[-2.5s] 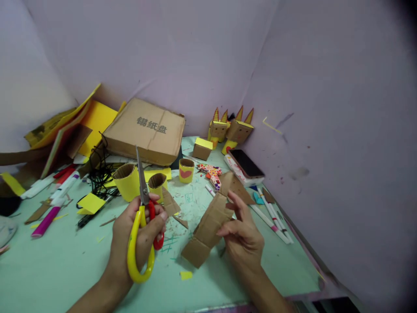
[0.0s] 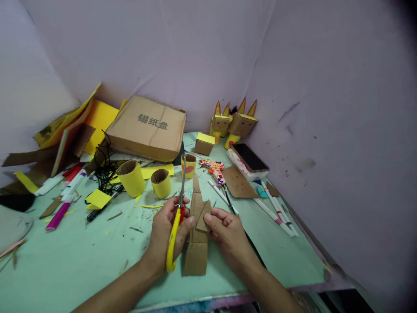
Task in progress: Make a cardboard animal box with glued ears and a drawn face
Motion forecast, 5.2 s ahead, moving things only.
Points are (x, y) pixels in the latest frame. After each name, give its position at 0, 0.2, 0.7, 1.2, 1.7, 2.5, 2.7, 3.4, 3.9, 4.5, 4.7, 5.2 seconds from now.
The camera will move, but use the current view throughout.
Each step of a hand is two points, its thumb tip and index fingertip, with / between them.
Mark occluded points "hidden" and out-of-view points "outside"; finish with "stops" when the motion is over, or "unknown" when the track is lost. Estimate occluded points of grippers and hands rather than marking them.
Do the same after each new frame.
scissors with yellow and red handles: (179, 210) (180, 211) (188, 214) (188, 216) (187, 212) (185, 210) (185, 210) (186, 212) (186, 211) (190, 217) (190, 215) (190, 213)
long tapered cardboard strip: (196, 230) (196, 233) (197, 236) (198, 239) (196, 237) (195, 236) (196, 237) (193, 240) (193, 239) (197, 241) (198, 238) (197, 234)
small triangular cardboard ear piece: (204, 219) (203, 220) (203, 221) (204, 223) (204, 221) (203, 223) (204, 223) (204, 223) (203, 224) (205, 230) stops
left hand: (198, 217)/(187, 203) (199, 217)/(188, 204) (202, 224)/(196, 207) (200, 222)/(195, 207) (201, 225)/(195, 207) (202, 223)/(194, 204) (202, 223)/(194, 205) (204, 223)/(194, 206) (202, 222)/(194, 205) (204, 229)/(198, 209) stops
right hand: (203, 216)/(198, 210) (202, 218)/(196, 212) (203, 220)/(203, 225) (203, 219)/(206, 227) (204, 217)/(204, 213) (201, 222)/(199, 223) (201, 222)/(200, 224) (200, 225)/(198, 226) (200, 226)/(198, 225) (202, 219)/(204, 233) stops

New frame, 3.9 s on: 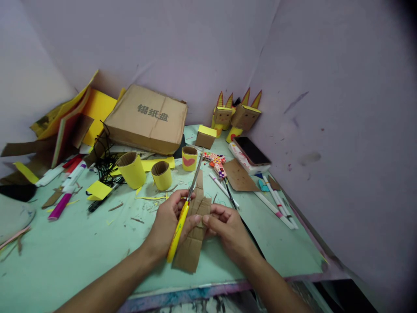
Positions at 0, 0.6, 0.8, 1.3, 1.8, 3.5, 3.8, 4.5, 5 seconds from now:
long tapered cardboard strip: (194, 230) (198, 231) (199, 228) (198, 225) (198, 224) hidden (194, 207) (195, 212) (197, 215)
small triangular cardboard ear piece: (204, 216) (206, 221) (206, 222) (206, 220) (206, 221) (212, 208) (208, 205) (202, 208) (203, 209)
left hand: (203, 214)/(195, 197) (205, 220)/(199, 201) stops
right hand: (201, 217)/(199, 216) (204, 211)/(205, 224) (205, 211)/(207, 226) (206, 209)/(208, 224) (205, 213)/(204, 223) (211, 197)/(212, 206) (206, 194)/(211, 201) (202, 198)/(211, 205) (203, 197)/(210, 204)

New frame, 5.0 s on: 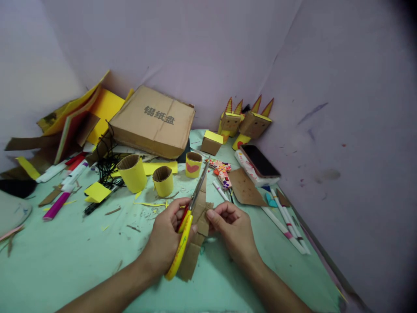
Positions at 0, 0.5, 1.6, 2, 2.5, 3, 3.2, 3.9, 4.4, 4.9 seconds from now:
right hand: (206, 210)/(213, 217) (204, 215)/(207, 221) (203, 214)/(207, 223) (203, 219)/(207, 224) (200, 219)/(205, 225) (201, 220)/(203, 224) (202, 221)/(204, 226) (202, 225)/(205, 225) stops

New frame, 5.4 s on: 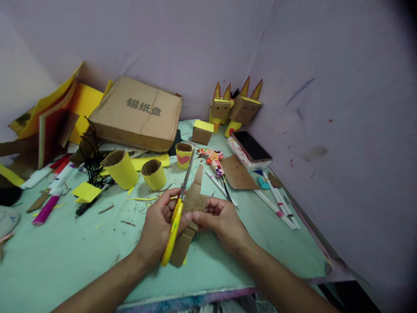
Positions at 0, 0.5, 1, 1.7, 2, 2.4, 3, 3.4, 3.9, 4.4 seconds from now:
scissors with yellow and red handles: (179, 201) (186, 200) (188, 200) (183, 200) (187, 197) (184, 196) (187, 198) stops
small triangular cardboard ear piece: (195, 220) (197, 217) (201, 216) (201, 213) (200, 213) (198, 216) stops
left hand: (200, 214)/(185, 193) (201, 220)/(190, 192) (201, 219)/(191, 194) (196, 216)/(186, 192) (200, 216)/(189, 192) (198, 218)/(189, 191) (199, 219)/(191, 193) (199, 221)/(188, 193) (199, 222)/(191, 194) (204, 223)/(195, 194)
right hand: (190, 216)/(196, 213) (195, 206)/(197, 212) (196, 205)/(200, 217) (199, 201)/(200, 212) (199, 199)/(197, 211) (199, 211)/(195, 212) (197, 207)/(198, 212) (198, 208)/(196, 209) (194, 213)/(194, 212) (196, 211)/(196, 211)

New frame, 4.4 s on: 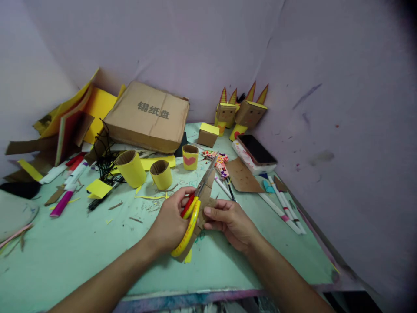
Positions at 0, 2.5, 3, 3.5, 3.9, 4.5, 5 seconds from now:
scissors with yellow and red handles: (195, 199) hidden (201, 204) (195, 208) (190, 202) (188, 211) (160, 195)
long tapered cardboard strip: (201, 215) hidden hidden (211, 160) (205, 166) (218, 163) (188, 180)
small triangular cardboard ear piece: (204, 217) hidden hidden (218, 168) (207, 174) (206, 177) (194, 191)

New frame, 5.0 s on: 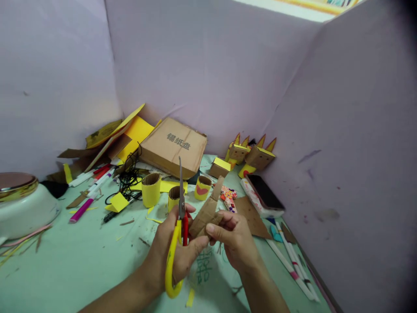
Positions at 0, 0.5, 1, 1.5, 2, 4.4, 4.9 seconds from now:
scissors with yellow and red handles: (180, 221) (178, 214) (181, 217) (196, 230) (196, 238) hidden hidden
long tapered cardboard strip: (207, 211) (200, 212) (204, 215) (242, 197) (241, 200) (224, 208) (224, 207)
small triangular cardboard ear piece: (212, 223) (206, 225) (209, 228) (238, 214) (236, 218) (223, 228) (224, 228)
left hand: (205, 233)/(192, 212) (200, 231)/(189, 213) (204, 235)/(194, 216) (199, 236)/(204, 214) (195, 248)/(209, 227) unknown
right hand: (206, 226)/(209, 230) (201, 222)/(204, 226) (204, 226)/(208, 232) (243, 206)/(245, 212) (240, 210)/(240, 211) (227, 218)/(230, 224) (227, 217)/(230, 224)

